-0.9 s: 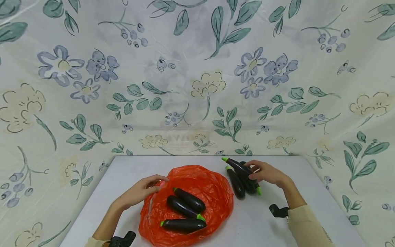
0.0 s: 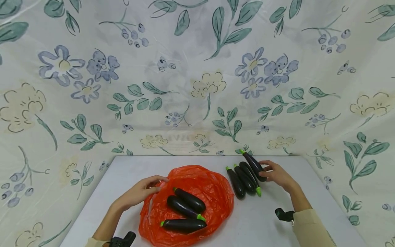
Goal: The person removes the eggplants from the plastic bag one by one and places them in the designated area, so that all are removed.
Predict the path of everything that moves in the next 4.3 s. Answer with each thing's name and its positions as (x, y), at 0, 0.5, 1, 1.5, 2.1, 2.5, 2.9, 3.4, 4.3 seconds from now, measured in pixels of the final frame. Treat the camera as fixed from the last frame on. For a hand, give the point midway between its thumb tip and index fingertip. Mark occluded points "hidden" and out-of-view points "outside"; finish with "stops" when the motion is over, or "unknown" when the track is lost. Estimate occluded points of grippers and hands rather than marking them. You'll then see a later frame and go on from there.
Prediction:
dark purple eggplant: (254, 165) (259, 170) (260, 175) stops
right hand: (248, 167) (252, 172) (252, 175) (252, 176) (252, 176) (254, 174) (254, 168) (235, 166) (199, 187)

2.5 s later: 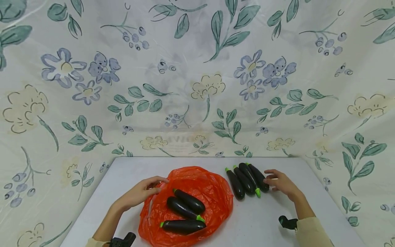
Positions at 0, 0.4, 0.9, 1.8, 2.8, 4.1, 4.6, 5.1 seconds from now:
right hand: (253, 175) (254, 170) (234, 167) (199, 187) (184, 194) (184, 199) (185, 199) (188, 199)

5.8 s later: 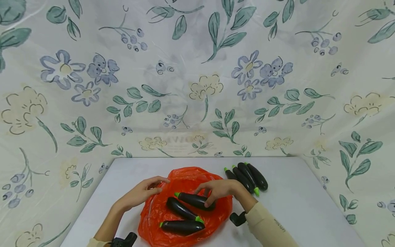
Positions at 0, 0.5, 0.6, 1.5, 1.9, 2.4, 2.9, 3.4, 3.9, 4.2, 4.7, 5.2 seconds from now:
dark purple eggplant: (196, 201) (198, 200) (198, 200) (205, 196) (208, 194) (214, 189) (223, 183) (227, 177) (233, 168) (236, 165) (243, 162) (252, 159)
right hand: (190, 199) (193, 198) (194, 197) (200, 194) (204, 191) (210, 187) (217, 181) (222, 176) (226, 169) (229, 166) (235, 164) (245, 161)

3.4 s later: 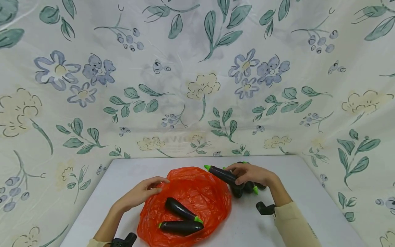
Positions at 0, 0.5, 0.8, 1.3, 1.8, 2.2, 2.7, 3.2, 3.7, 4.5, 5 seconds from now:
dark purple eggplant: (225, 176) (231, 167) (234, 164) (241, 161) (250, 158) (257, 159) (262, 163) (262, 167) (262, 169) stops
right hand: (220, 176) (225, 168) (228, 165) (234, 163) (243, 160) (251, 162) (255, 164) (256, 168) (256, 171) stops

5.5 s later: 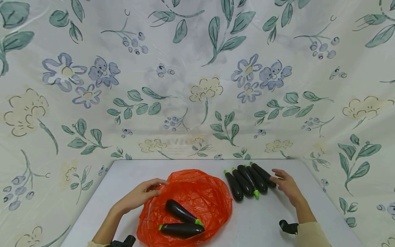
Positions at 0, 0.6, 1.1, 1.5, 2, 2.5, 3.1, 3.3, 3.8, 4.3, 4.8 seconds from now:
dark purple eggplant: (181, 212) (181, 212) (181, 212) (181, 212) (181, 212) (181, 212) (181, 212) (182, 212) (182, 212) (187, 207) (186, 205)
right hand: (260, 172) (237, 168) (214, 180) (202, 181) (190, 188) (184, 199) (182, 213) (182, 215) (183, 216) (187, 210) (188, 208)

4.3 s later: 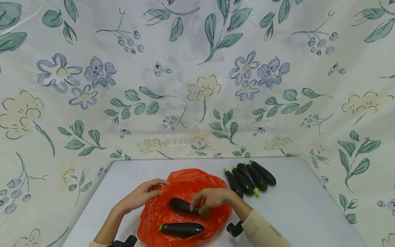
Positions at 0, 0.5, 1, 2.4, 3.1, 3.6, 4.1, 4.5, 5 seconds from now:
dark purple eggplant: (186, 207) (186, 205) (187, 202) (209, 181) (230, 170) (246, 162) (257, 159) (264, 165) (267, 168)
right hand: (186, 210) (187, 207) (188, 204) (209, 182) (228, 172) (243, 166) (255, 164) (263, 167) (265, 169)

